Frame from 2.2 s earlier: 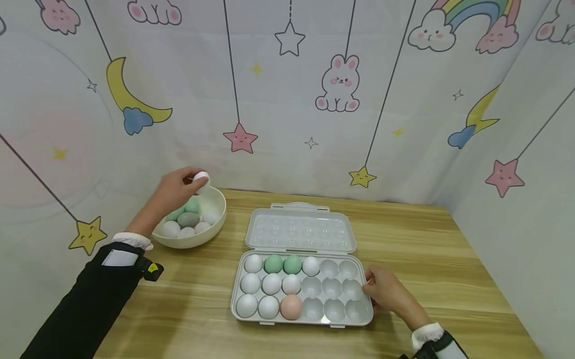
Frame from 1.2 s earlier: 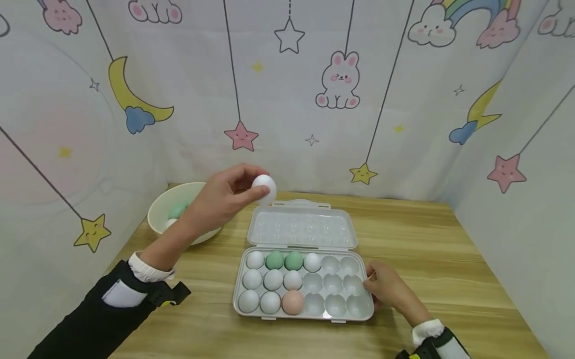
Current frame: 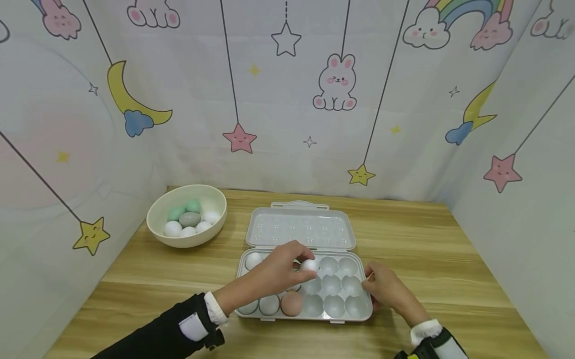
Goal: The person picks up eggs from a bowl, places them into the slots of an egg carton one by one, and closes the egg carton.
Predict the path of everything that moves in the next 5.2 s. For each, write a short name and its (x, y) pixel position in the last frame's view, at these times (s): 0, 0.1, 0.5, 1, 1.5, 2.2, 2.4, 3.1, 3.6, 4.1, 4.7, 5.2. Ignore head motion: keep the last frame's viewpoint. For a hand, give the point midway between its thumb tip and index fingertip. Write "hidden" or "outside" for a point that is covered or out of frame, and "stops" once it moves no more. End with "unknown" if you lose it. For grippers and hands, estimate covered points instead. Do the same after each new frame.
white egg: (308, 268) (309, 272) (312, 278) (312, 284) stops
left hand: (310, 267) (312, 271) (313, 275) (311, 276) (313, 277) (308, 265) (301, 257) (248, 215) (211, 193) (195, 190) (206, 204) (217, 212)

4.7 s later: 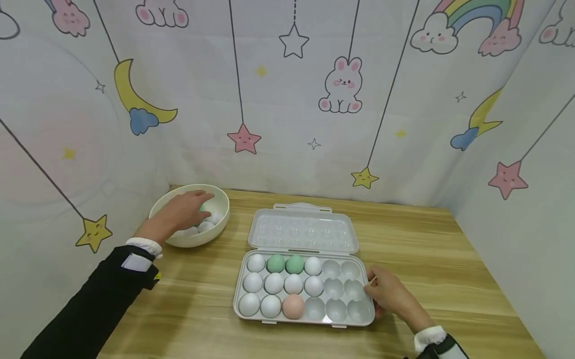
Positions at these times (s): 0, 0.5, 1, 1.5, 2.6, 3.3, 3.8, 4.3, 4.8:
white egg: (214, 218) (214, 218) (221, 215) (220, 213) (210, 179) (261, 195) (286, 215) (311, 259) (317, 288)
left hand: (209, 204) (219, 212) (221, 216) (221, 212) (210, 173) (259, 187) (287, 211) (313, 254) (320, 285)

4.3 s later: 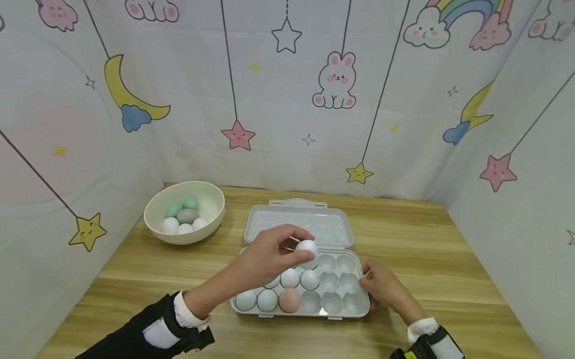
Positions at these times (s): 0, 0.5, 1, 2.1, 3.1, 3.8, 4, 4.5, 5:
white egg: (306, 252) (312, 281) (313, 294) (313, 303) stops
left hand: (308, 248) (315, 279) (316, 289) (313, 293) (282, 255) (216, 206) (204, 199) (194, 189) (195, 190)

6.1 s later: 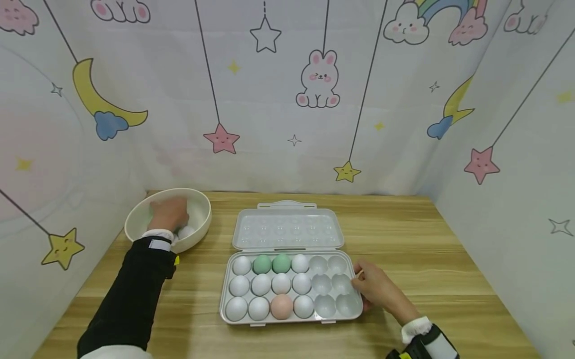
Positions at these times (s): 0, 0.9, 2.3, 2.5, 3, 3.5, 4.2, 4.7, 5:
green egg: hidden (178, 181) (281, 215) (298, 230) (314, 246) (321, 258) (322, 265) stops
left hand: (180, 214) (179, 178) (281, 215) (298, 229) (315, 247) (321, 258) (320, 265) (319, 261) (316, 257)

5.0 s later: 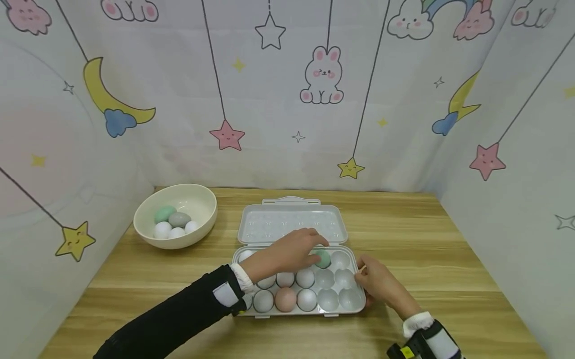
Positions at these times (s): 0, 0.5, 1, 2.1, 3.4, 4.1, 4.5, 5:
gray egg: (180, 219) (180, 219) (180, 219) (180, 219) (188, 215) (180, 204) (190, 189) (233, 188)
left hand: (319, 251) (307, 242) (281, 229) (186, 197) (188, 215) (185, 204) (196, 186) (235, 184)

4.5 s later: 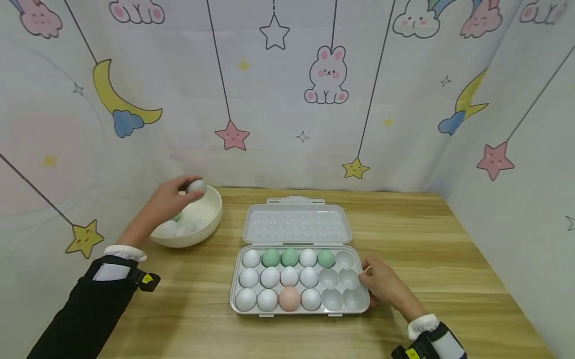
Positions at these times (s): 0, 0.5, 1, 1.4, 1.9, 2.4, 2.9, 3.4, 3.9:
gray egg: (196, 188) (238, 188) (300, 225) (324, 254) (330, 270) (329, 273) stops
left hand: (201, 186) (240, 184) (301, 220) (325, 250) (333, 267) (332, 271) (330, 273) (326, 271) (295, 255)

